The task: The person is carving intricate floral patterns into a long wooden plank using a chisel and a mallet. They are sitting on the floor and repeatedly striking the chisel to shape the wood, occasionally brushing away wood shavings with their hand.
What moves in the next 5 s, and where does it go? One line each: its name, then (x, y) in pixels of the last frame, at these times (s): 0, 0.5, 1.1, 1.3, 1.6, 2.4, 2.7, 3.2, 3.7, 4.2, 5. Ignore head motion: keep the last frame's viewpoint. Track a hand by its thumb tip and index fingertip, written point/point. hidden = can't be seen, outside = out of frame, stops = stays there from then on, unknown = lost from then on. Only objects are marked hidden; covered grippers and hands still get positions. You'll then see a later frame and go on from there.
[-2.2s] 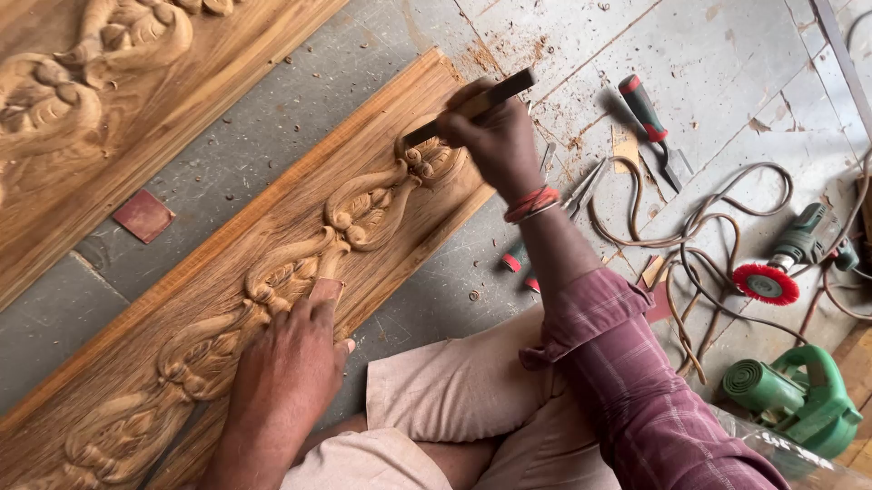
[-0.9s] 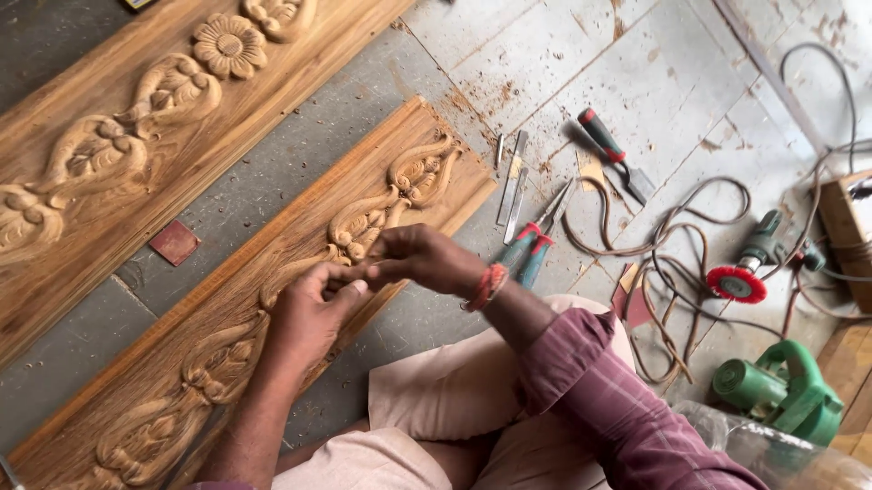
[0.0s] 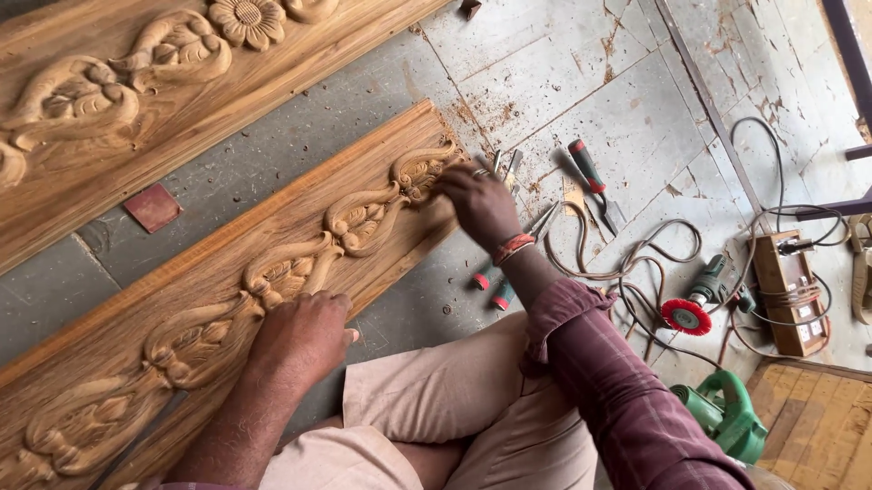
small folded piece of sandpaper: (437, 191) (434, 190) (445, 178) (443, 178) (443, 180) (437, 180) (436, 185) (452, 165) (454, 173) (434, 188) (440, 156)
left hand: (352, 340)/(333, 323) (353, 337)/(335, 324) (354, 335)/(337, 324) (358, 337)/(338, 322) (357, 337)/(338, 327) (364, 341)/(347, 316) (366, 343)/(346, 319) (365, 345)/(348, 318) (369, 341)/(353, 315) stops
right hand: (443, 190)/(429, 190) (442, 185)/(429, 188) (446, 182)/(436, 187) (443, 181)/(433, 187) (444, 184)/(433, 188) (447, 178)/(440, 181) (449, 172)/(438, 179) (459, 163)/(450, 169) (462, 178)/(448, 176) (460, 172)/(444, 174) (441, 164)/(429, 154)

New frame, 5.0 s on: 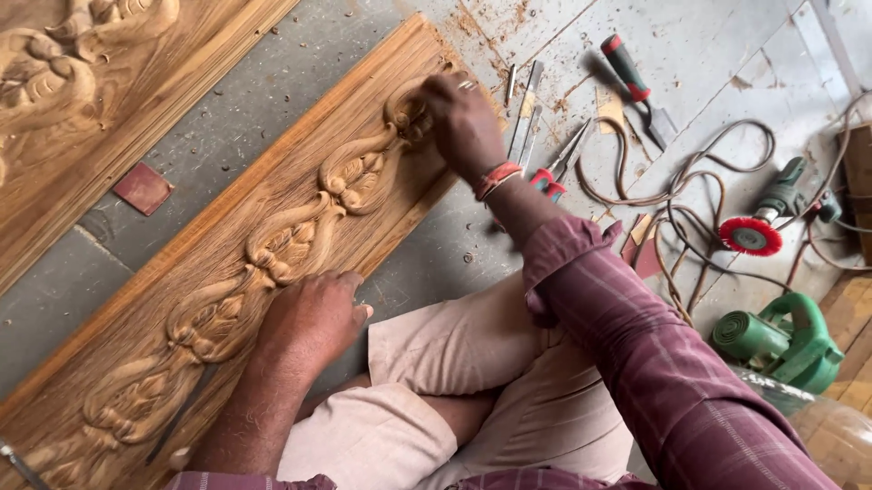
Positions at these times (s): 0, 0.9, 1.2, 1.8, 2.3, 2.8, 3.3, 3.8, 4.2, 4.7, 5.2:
small folded piece of sandpaper: (424, 98) (418, 102) (415, 109) (402, 116) (392, 112) (400, 102) (404, 102) (399, 102) (412, 91) (409, 132) (410, 132)
right hand: (426, 107)/(410, 97) (428, 98)/(412, 104) (430, 104)/(416, 108) (411, 103)/(406, 102) (409, 90)/(402, 96) (408, 109)/(396, 91) (417, 95)/(407, 96) (417, 89)/(406, 92) (412, 87)/(408, 92) (424, 116)/(416, 123) (424, 109)/(417, 123)

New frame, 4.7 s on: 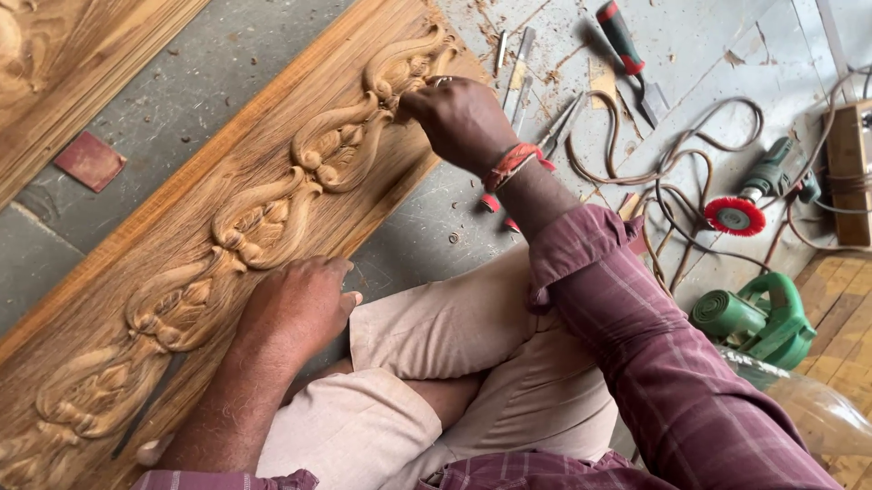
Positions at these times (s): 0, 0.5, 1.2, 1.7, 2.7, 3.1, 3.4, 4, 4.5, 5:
small folded piece of sandpaper: (402, 112) (403, 113) (433, 76) (393, 116) (391, 106) (401, 122) (424, 105) (403, 115) (409, 100) (451, 85)
right hand: (419, 96)/(410, 103) (419, 88)/(411, 103) (429, 77)/(424, 84) (399, 111)/(393, 113) (399, 113)/(400, 114) (397, 110)/(392, 110) (420, 93)/(419, 100) (412, 116)/(407, 111) (415, 105)/(421, 101) (459, 72)/(466, 70)

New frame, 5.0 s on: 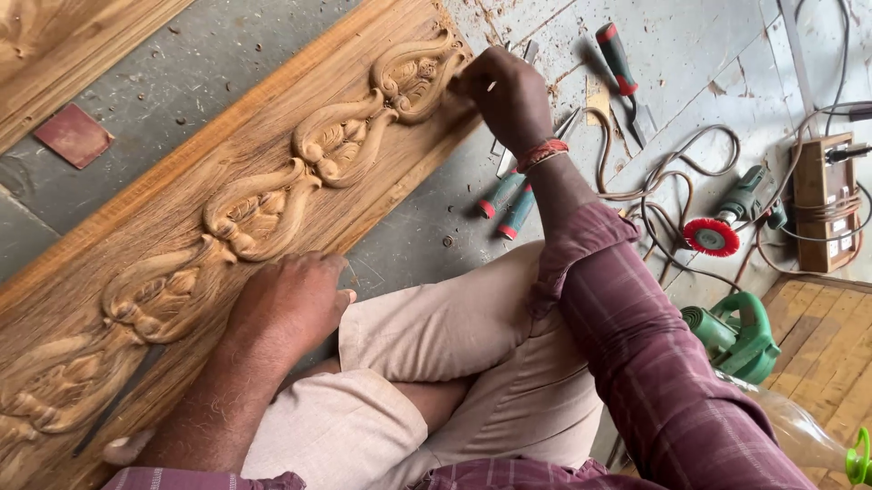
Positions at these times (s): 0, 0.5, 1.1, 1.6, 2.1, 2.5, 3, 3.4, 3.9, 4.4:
small folded piece of sandpaper: (455, 84) (404, 57) (414, 47) (391, 72) (377, 69) (362, 86) (338, 81) (409, 35) (416, 40) (362, 212)
left hand: (351, 302)/(332, 274) (353, 298)/(339, 265) (353, 301)/(335, 268) (354, 300)/(333, 270) (354, 298)/(335, 268) (353, 297)/(336, 267) (352, 301)/(336, 267) (350, 302)/(333, 272) (350, 305)/(331, 273) (378, 236)/(353, 202)
right hand: (464, 72)/(471, 71) (416, 68)/(396, 73) (415, 47)/(410, 52) (395, 54)/(407, 64) (389, 53)/(392, 62) (366, 84)/(368, 86) (375, 92)/(354, 78) (421, 45)/(404, 32) (421, 41)/(407, 37) (379, 213)/(368, 207)

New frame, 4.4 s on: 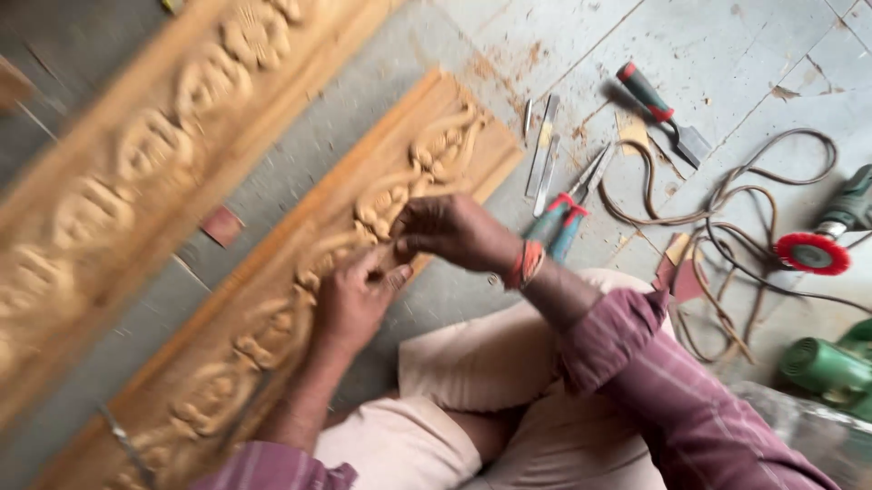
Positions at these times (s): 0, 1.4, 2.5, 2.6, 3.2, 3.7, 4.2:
small folded piece of sandpaper: (392, 249) (455, 112) hidden hidden hidden hidden hidden
left hand: (408, 266)/(389, 242) (422, 126)/(440, 124) (371, 159)/(401, 142) (402, 136)/(428, 129) (387, 139)/(415, 126) (374, 166)/(384, 141) (431, 111)/(434, 111)
right hand: (402, 248)/(394, 245) (543, 129)/(541, 123) (557, 126)/(544, 119) (552, 127)/(542, 120) (552, 124)/(540, 117) (556, 126)/(545, 121) (544, 130)/(534, 124)

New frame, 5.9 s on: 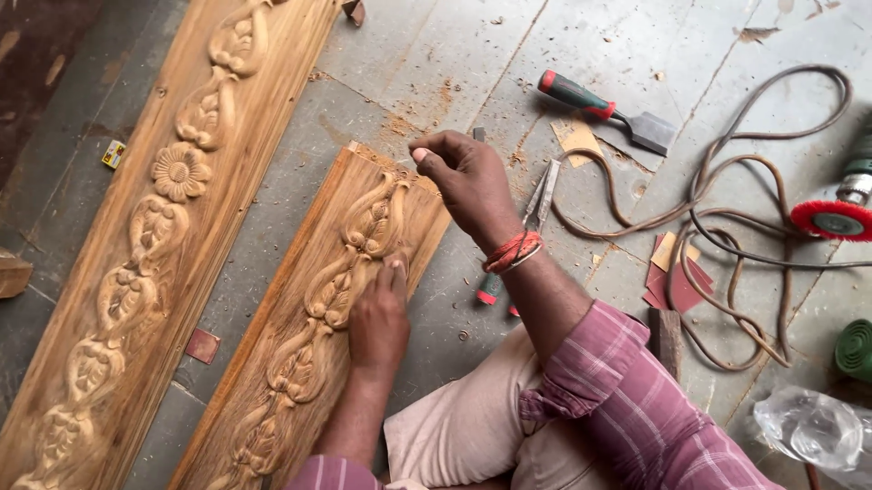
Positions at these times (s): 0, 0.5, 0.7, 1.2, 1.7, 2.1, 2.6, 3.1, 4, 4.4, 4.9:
left hand: (393, 282)/(399, 259) (407, 254)/(403, 237) (410, 235)/(403, 221) (411, 245)/(411, 230) (398, 265)/(408, 243) (395, 252)/(407, 236) (423, 220)/(425, 214) (424, 204)/(426, 213) (397, 263)/(405, 253) (415, 236)/(422, 217) (417, 223)/(416, 203)
right hand: (417, 158)/(413, 152) (412, 147)/(409, 143) (408, 148)/(405, 144) (415, 144)/(410, 138) (414, 144)/(410, 139) (411, 143)/(408, 141) (418, 144)/(414, 139) (410, 150)/(406, 144) (414, 146)/(409, 143) (428, 141)/(422, 140) (429, 146)/(424, 143)

